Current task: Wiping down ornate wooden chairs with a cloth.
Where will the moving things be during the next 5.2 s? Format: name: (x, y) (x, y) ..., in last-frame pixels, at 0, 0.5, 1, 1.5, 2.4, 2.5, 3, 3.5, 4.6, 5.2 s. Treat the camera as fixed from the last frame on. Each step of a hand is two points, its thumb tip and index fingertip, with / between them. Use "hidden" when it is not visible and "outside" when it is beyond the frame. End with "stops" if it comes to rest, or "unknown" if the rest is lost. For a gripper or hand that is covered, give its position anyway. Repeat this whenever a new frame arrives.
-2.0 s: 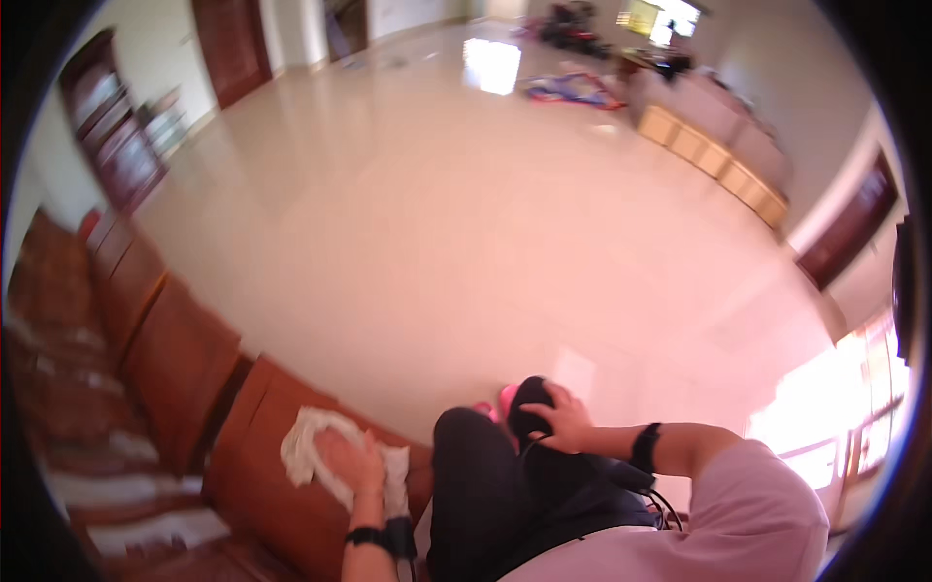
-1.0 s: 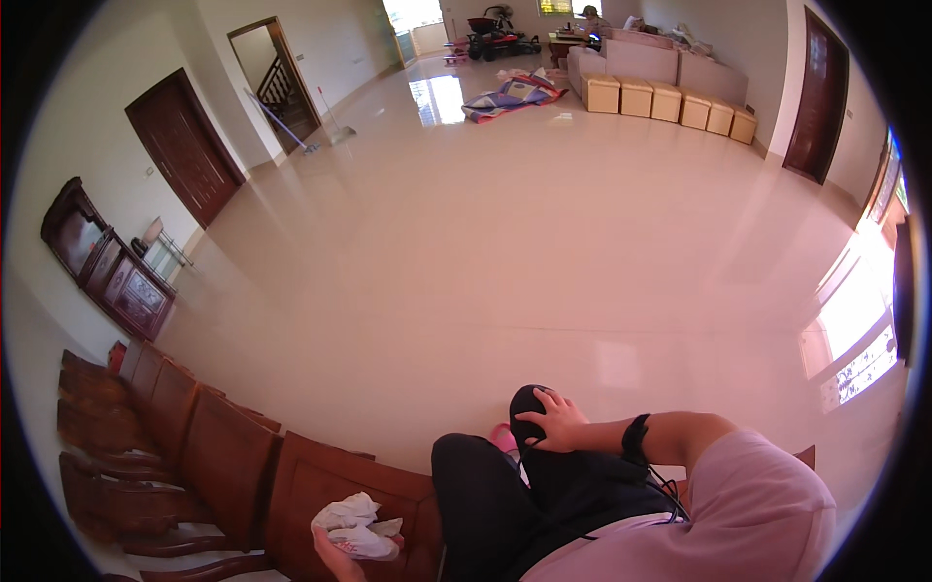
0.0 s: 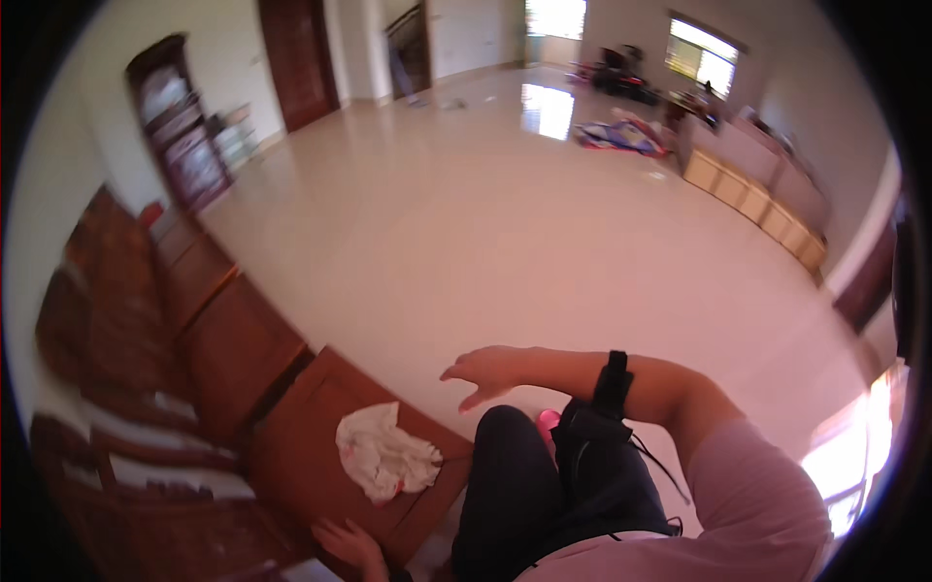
white cloth with red markings: (386, 454) (386, 454) (391, 494) hidden (68, 430) (71, 423) (122, 433) (124, 471) (133, 437) (133, 468)
left hand: (350, 520)/(321, 519) (368, 511)/(339, 506) (370, 505)/(342, 501) (375, 505)/(357, 503) (373, 506)/(347, 503) stops
right hand: (469, 418)/(450, 382) (405, 506)/(370, 479) (391, 487)/(373, 474) unknown

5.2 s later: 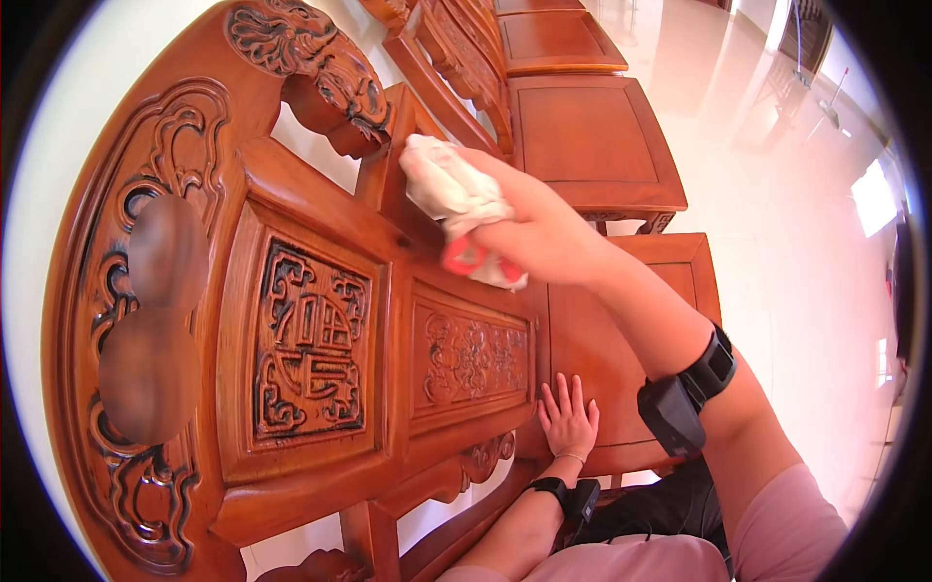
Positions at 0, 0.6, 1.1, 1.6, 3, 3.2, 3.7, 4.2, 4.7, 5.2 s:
white cloth with red markings: (457, 204) (512, 300) (554, 345) (453, 346) (389, 519) (383, 514) (399, 531) outside outside (537, 507)
left hand: (592, 403)/(576, 377) (593, 401)/(577, 381) (595, 402)/(579, 377) (596, 394)/(582, 371) (596, 398)/(581, 374) (599, 398)/(585, 375) (597, 399)/(583, 377) (596, 389)/(580, 375) (600, 403)/(586, 387) (597, 409)/(588, 396)
right hand: (479, 235)/(453, 162) (520, 346)/(509, 279) (555, 361)/(543, 303) (484, 387)/(454, 307) (454, 530)/(356, 511) (448, 523)/(337, 495) (462, 540)/(369, 513) outside outside (604, 489)/(520, 542)

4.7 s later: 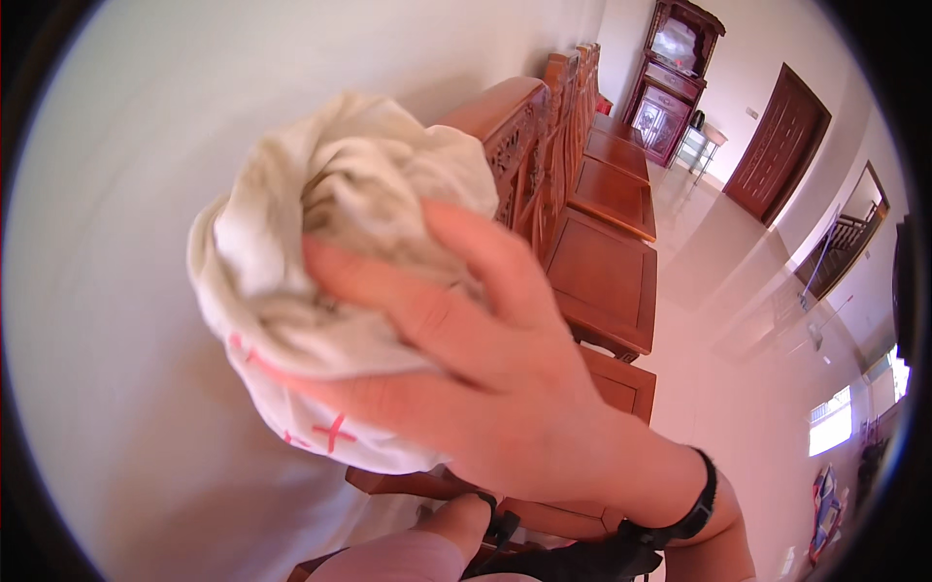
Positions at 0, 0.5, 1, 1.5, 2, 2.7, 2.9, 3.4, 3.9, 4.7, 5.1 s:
white cloth with red markings: (338, 262) (567, 381) (379, 513) (440, 459) (431, 471) (454, 389) (481, 432) (520, 381) (489, 456) (508, 429) (512, 408)
left hand: (523, 466)/(515, 451) (535, 446)/(531, 435) (302, 501)/(295, 434) (299, 518)/(312, 401) (340, 511)/(322, 420) (339, 467)/(308, 435) (334, 469)/(302, 438) (339, 470)/(301, 437) (339, 465)/(314, 432) (334, 473)/(313, 434) (324, 476)/(305, 438)
right hand: (388, 375)/(331, 340) (585, 399)/(563, 363) (436, 523)/(395, 508) (456, 486)/(435, 450) (437, 499)/(432, 458) (457, 451)/(444, 398) (480, 471)/(471, 435) (518, 412)/(520, 369) (492, 481)/(482, 443) (512, 451)/(501, 429) (497, 423)/(493, 395)

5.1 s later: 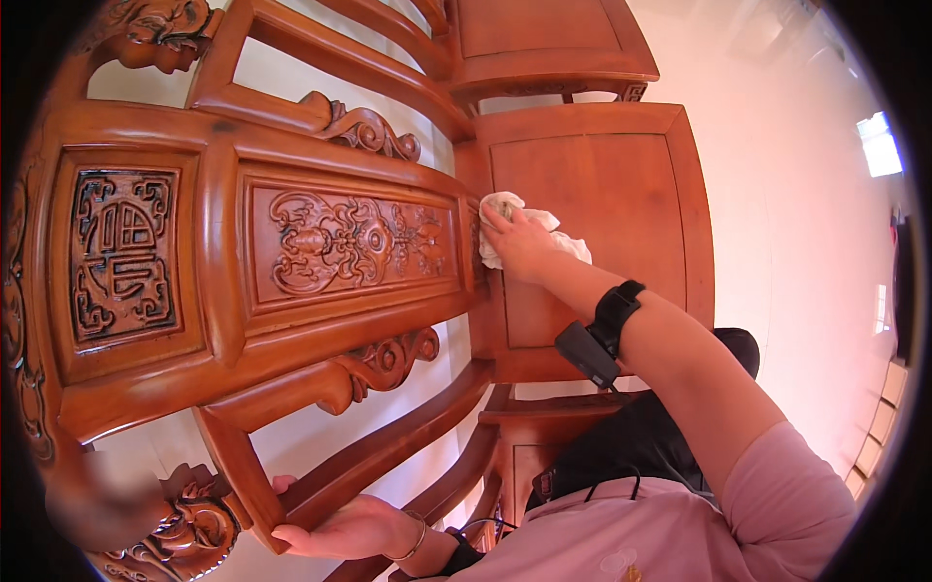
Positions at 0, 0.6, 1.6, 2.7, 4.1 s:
white cloth with red markings: (517, 233) (511, 231) (531, 269) (639, 344) (639, 344)
left hand: (269, 530)/(251, 493) (269, 530)/(251, 492) (266, 510)/(248, 483) (245, 439)/(231, 430) (239, 425)/(230, 416)
right hand: (509, 260)/(487, 228) (515, 258)/(490, 219) (542, 313)/(501, 289) (702, 311)/(693, 308) (674, 290)/(664, 287)

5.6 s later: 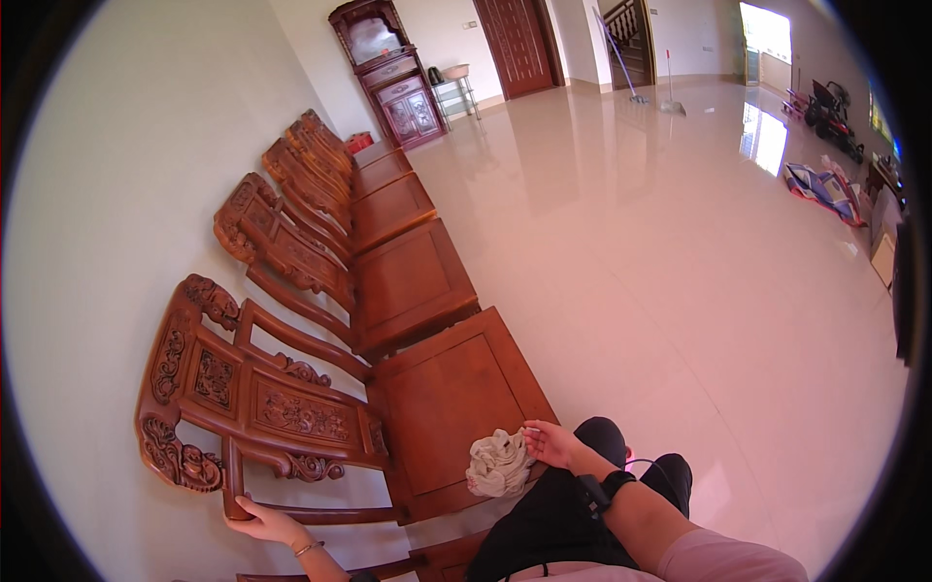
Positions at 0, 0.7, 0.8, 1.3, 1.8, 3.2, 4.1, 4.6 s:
white cloth with red markings: (499, 463) (499, 463) (499, 463) (499, 463) (499, 463) (499, 463) (498, 435) (468, 449)
left hand: (235, 498)/(227, 504) (235, 497)/(227, 504) (236, 497)/(227, 503) (237, 498)/(229, 502) (237, 497)/(228, 503) (277, 480)/(230, 496) (502, 443)/(486, 424) (469, 459)/(448, 431)

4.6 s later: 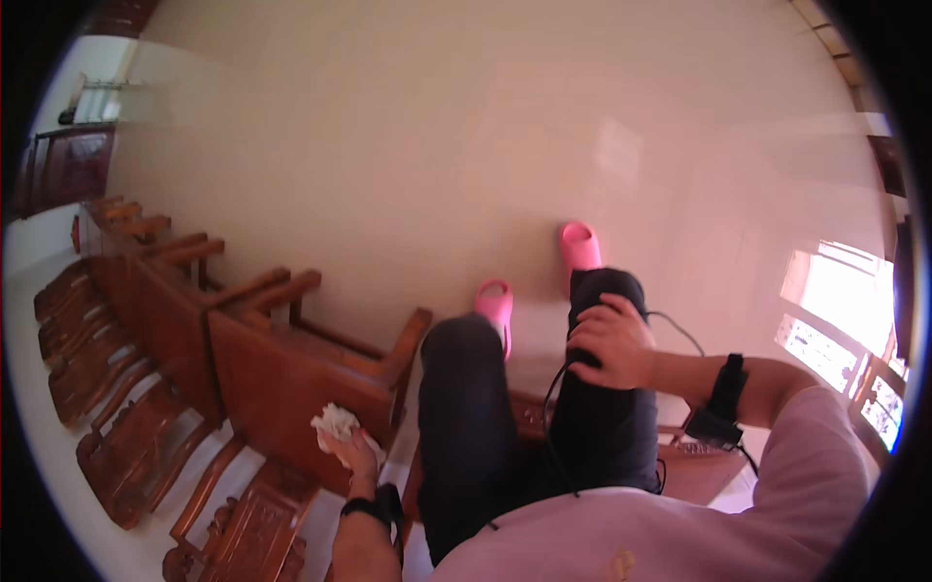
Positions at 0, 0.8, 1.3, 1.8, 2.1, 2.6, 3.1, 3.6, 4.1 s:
white cloth with red markings: (341, 431) (334, 424) (498, 500) (520, 492) (523, 492) (541, 509) (545, 525) (450, 450) (502, 473)
left hand: (353, 429)/(319, 425) (340, 418)/(314, 420) (505, 466)/(474, 460) (537, 460)/(500, 458) (545, 467)/(508, 466) (553, 466)/(515, 464) (499, 495)/(480, 495) (508, 496)/(487, 497) (510, 498)/(489, 497)
right hand: (578, 368)/(575, 346) (674, 423)/(669, 411) (696, 402)/(692, 396) (692, 388)/(692, 380) (709, 396)/(709, 390) (723, 408)/(721, 401) (609, 522)/(575, 502) (480, 437)/(446, 441) (531, 453)/(499, 456)

